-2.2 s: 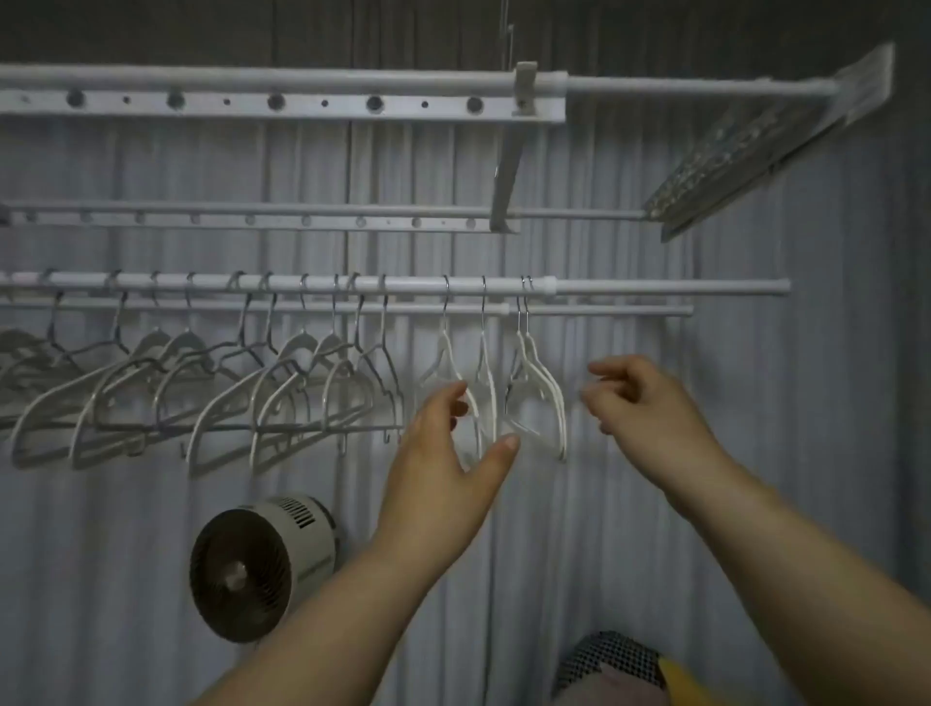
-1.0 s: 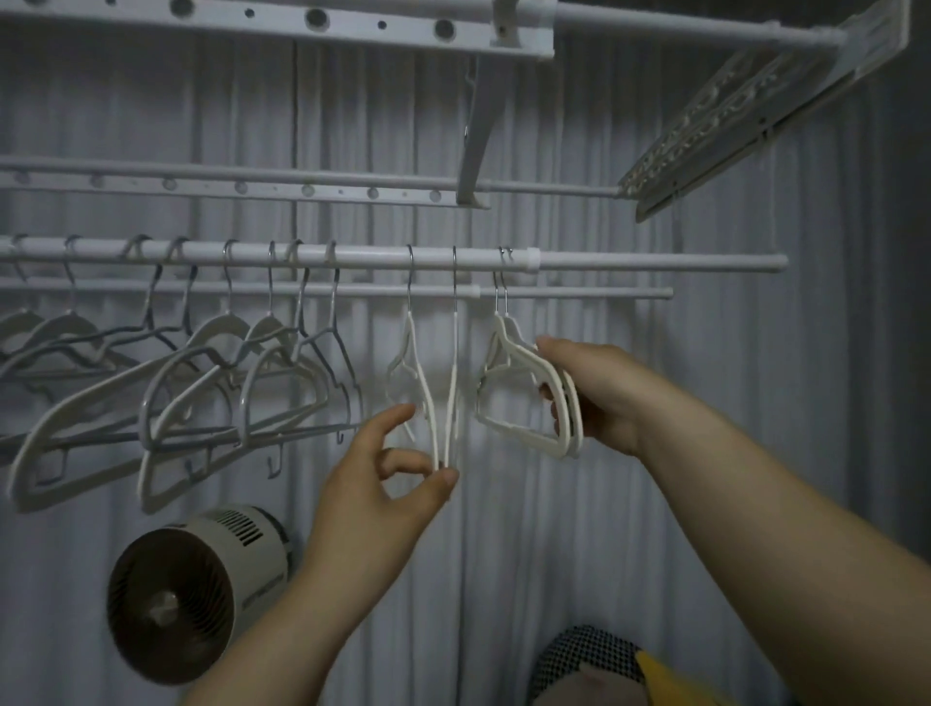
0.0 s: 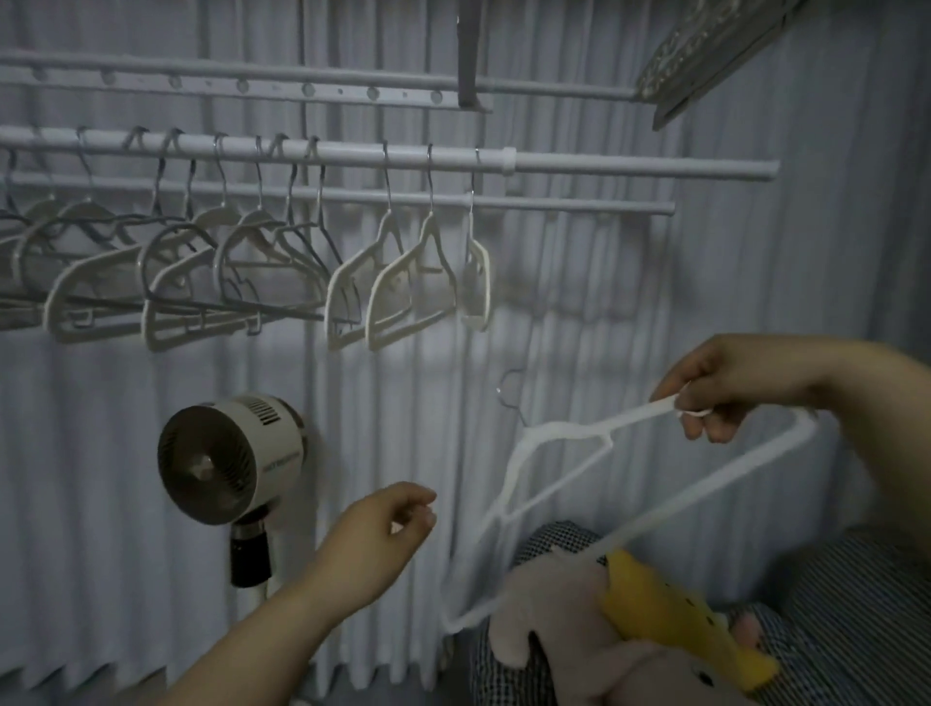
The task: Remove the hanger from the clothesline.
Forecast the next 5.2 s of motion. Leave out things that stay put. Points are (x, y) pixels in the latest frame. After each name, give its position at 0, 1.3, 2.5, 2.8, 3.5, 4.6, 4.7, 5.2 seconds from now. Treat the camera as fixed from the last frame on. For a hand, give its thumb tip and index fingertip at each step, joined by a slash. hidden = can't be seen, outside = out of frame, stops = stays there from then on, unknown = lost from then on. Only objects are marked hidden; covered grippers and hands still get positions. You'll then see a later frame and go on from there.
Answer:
white plastic hanger: (611, 488) (736, 678) (528, 285) (523, 301) (514, 286) (444, 282) stops
white plastic hanger: (474, 284) (474, 284) (428, 266) (412, 263) (413, 303) outside outside (581, 638)
white plastic hanger: (413, 288) (413, 288) (404, 267) (393, 268) (396, 287) stops
white plastic hanger: (370, 285) (370, 285) (378, 259) (368, 257) hidden (294, 274) stops
left hand: (433, 500)/(443, 488) (478, 491)/(505, 513) (407, 271)/(396, 268) (394, 271)/(386, 269) (404, 199)/(406, 230) outside outside (109, 428)/(156, 445)
right hand: (676, 407)/(654, 418) (672, 431)/(651, 402) (500, 224)/(486, 230) (494, 243)/(486, 249) (502, 212)/(512, 251) outside outside (582, 520)/(523, 553)

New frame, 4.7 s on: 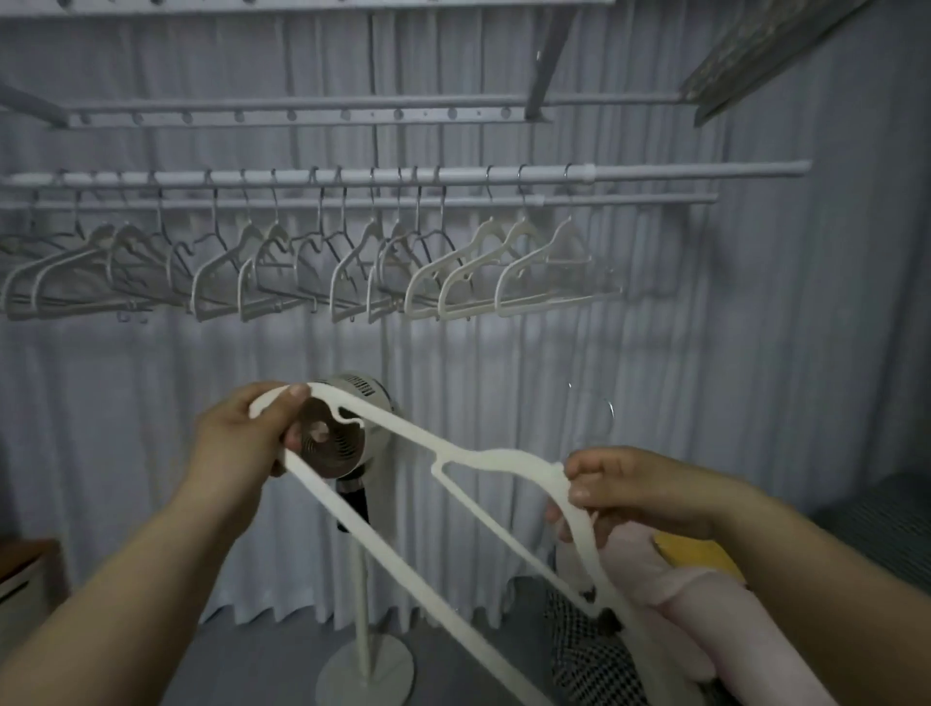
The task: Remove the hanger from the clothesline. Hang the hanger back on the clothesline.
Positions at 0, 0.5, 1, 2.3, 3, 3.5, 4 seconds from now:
white plastic hanger: (477, 542) (692, 452) (762, 380) (680, 407) (563, 283) (526, 267) (537, 283)
white plastic hanger: (502, 277) (502, 277) (502, 277) (477, 267) (456, 265) stops
white plastic hanger: (465, 274) (465, 274) (465, 274) (463, 265) (441, 263) stops
left hand: (301, 383)/(311, 400) (409, 363)/(418, 377) (490, 311)/(470, 296) (457, 268)/(453, 274) (434, 274)/(434, 262) (429, 278)/(428, 259) (439, 278)/(437, 255)
right hand: (561, 499)/(549, 498) (699, 380)/(676, 389) (729, 300)/(715, 308) (641, 342)/(642, 359) (533, 213)/(529, 232) (522, 217)/(520, 219) (527, 236)/(532, 225)

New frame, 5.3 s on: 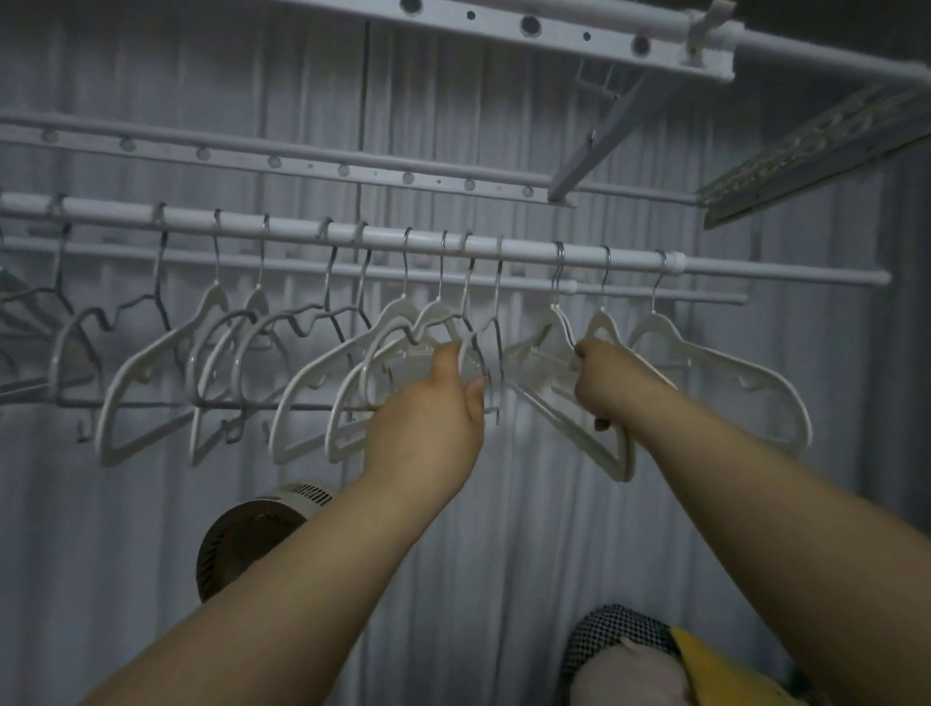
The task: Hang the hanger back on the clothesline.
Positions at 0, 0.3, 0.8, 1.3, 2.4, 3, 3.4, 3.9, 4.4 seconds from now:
white plastic hanger: (706, 381) (706, 381) (706, 381) (729, 368) outside stops
white plastic hanger: (614, 364) (614, 364) (614, 364) (681, 373) outside stops
white plastic hanger: (582, 390) (617, 389) (669, 389) (719, 394) outside stops
white plastic hanger: (570, 393) (607, 391) (662, 391) (713, 396) outside stops
gray wire hanger: (483, 371) (491, 372) (519, 358) (533, 339) (512, 598) outside outside (827, 646) (597, 476)
left hand: (472, 358)/(449, 318) (496, 350)/(466, 317) (500, 308)/(489, 332) (507, 274)/(501, 309) (315, 403)/(358, 471) (249, 592)/(133, 416) outside/(811, 696) unknown
right hand: (589, 385)/(573, 359) (627, 377)/(612, 358) (653, 372)/(637, 342) (697, 375)/(669, 360) (638, 449)/(626, 440) outside unknown

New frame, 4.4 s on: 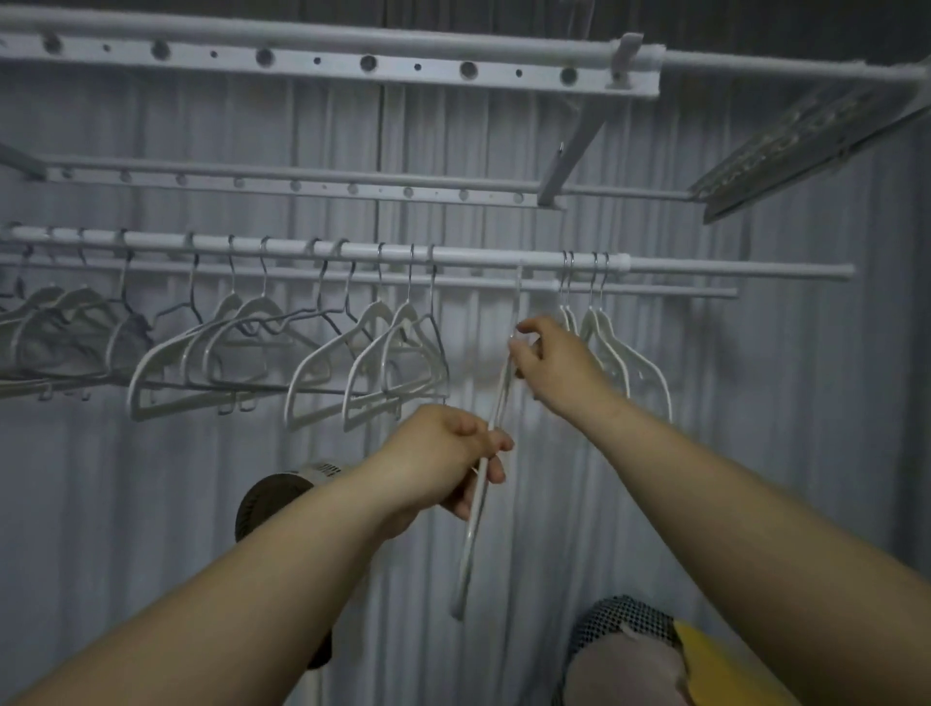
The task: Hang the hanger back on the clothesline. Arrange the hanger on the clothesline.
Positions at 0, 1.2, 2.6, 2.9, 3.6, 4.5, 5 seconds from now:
white plastic hanger: (576, 352) (609, 366) (605, 373) (607, 370) (599, 371) stops
white plastic hanger: (566, 352) (596, 367) (594, 375) (597, 372) (587, 373) stops
gray wire hanger: (492, 444) (508, 383) (557, 385) (553, 386) (531, 380) (370, 412) (481, 394)
gray wire hanger: (419, 361) (419, 361) hidden (440, 347) (378, 460) (377, 470) (485, 488)
left hand: (501, 428)/(514, 449) (492, 329)/(483, 348) unknown
right hand: (510, 335)/(513, 326) (571, 335)/(567, 309) (577, 365)/(571, 366) (573, 367)/(566, 366) (487, 412)/(503, 394) (319, 353)/(303, 389) (445, 329)/(436, 340)

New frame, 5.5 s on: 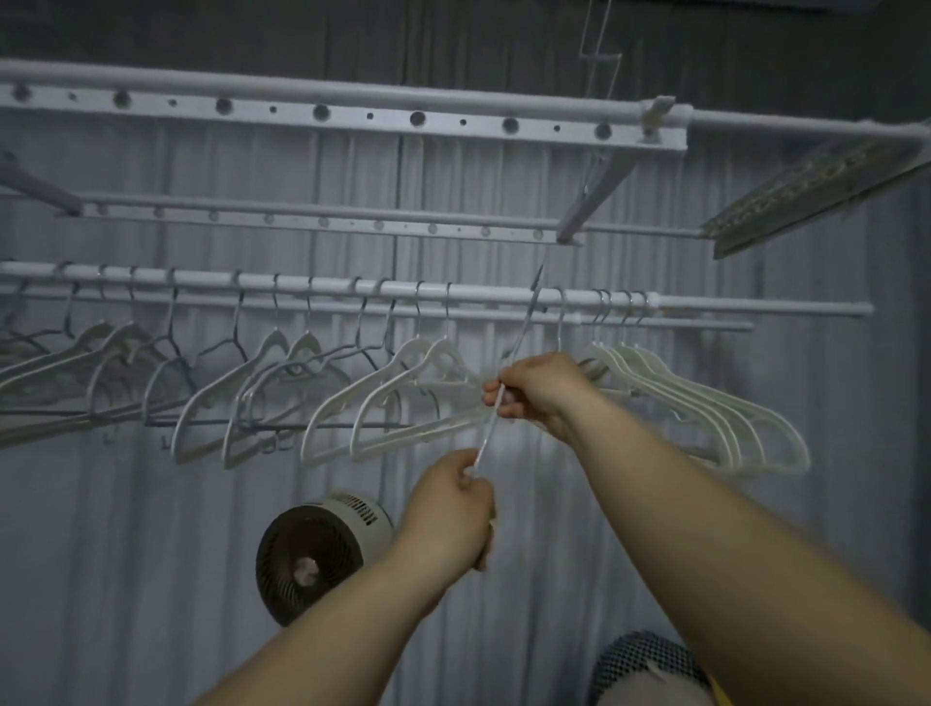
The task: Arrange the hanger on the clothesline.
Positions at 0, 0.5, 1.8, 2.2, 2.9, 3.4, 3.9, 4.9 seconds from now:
white plastic hanger: (643, 405) (644, 407) (628, 393) stops
gray wire hanger: (498, 400) (487, 379) (520, 412) (491, 412) (491, 412) (501, 408) (511, 414) (492, 423)
white plastic hanger: (422, 400) (422, 400) (422, 400) (455, 412) (461, 416) (496, 414) (495, 416) (468, 408)
white plastic hanger: (381, 400) (381, 400) (381, 400) (397, 401) (433, 415) (476, 414) (479, 417) (455, 410)
gray wire hanger: (342, 390) (342, 390) (342, 390) (342, 390) (325, 386) (379, 369) (367, 428) (234, 516)
left hand: (475, 479)/(478, 440) (460, 376)/(464, 361) (433, 387)/(427, 390) (296, 369)/(281, 336) (280, 332)/(278, 335) (318, 321)/(333, 314) (316, 359)/(330, 352) outside
right hand: (500, 382)/(495, 386) (607, 393)/(596, 381) (508, 353)/(503, 326) (374, 371)/(410, 351) (432, 386)/(431, 366) (480, 388)/(473, 373) (483, 391)/(478, 376) (300, 444)/(263, 449)

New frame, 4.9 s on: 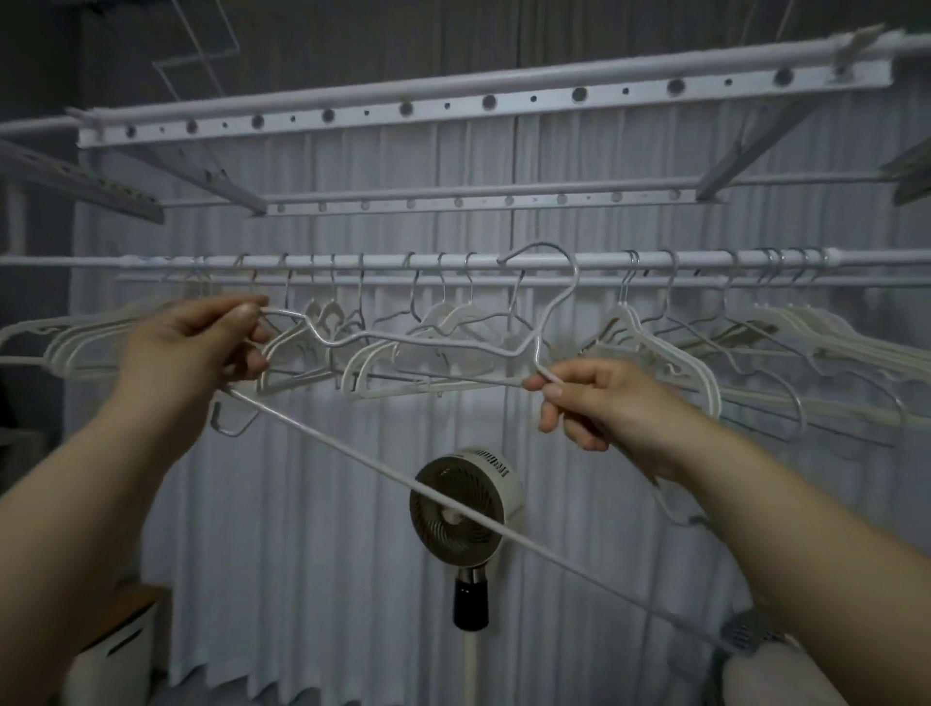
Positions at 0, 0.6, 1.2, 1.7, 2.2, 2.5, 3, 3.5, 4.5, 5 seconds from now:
gray wire hanger: (698, 376) (698, 376) (698, 376) (706, 376) (690, 365) (688, 371) (656, 360) stops
white plastic hanger: (652, 364) (652, 364) (652, 364) (662, 369) (648, 364) (643, 365) (628, 349) stops
white plastic hanger: (639, 365) (639, 365) (639, 365) (651, 371) (638, 365) (633, 366) (619, 351) stops
gray wire hanger: (502, 437) (719, 481) (548, 392) (538, 360) (548, 340) (546, 362) (563, 371) (565, 381) (598, 380) (591, 381)
left hand: (254, 310)/(298, 320) (542, 389)/(564, 418) (513, 425)/(533, 426) (505, 385)/(504, 375) (517, 350)/(522, 353) (521, 377)/(519, 386) (480, 316)/(456, 294) (451, 335)/(434, 329) (476, 291)/(473, 294) (479, 295)/(476, 297)
right hand: (539, 387)/(522, 388) (624, 334)/(620, 300) (565, 339)/(574, 310) (680, 354)/(673, 339) (677, 357)/(663, 348) (672, 357)/(658, 345) (546, 316)/(569, 290) (564, 360)/(576, 326) (581, 365)/(585, 335) (592, 367)/(588, 341)

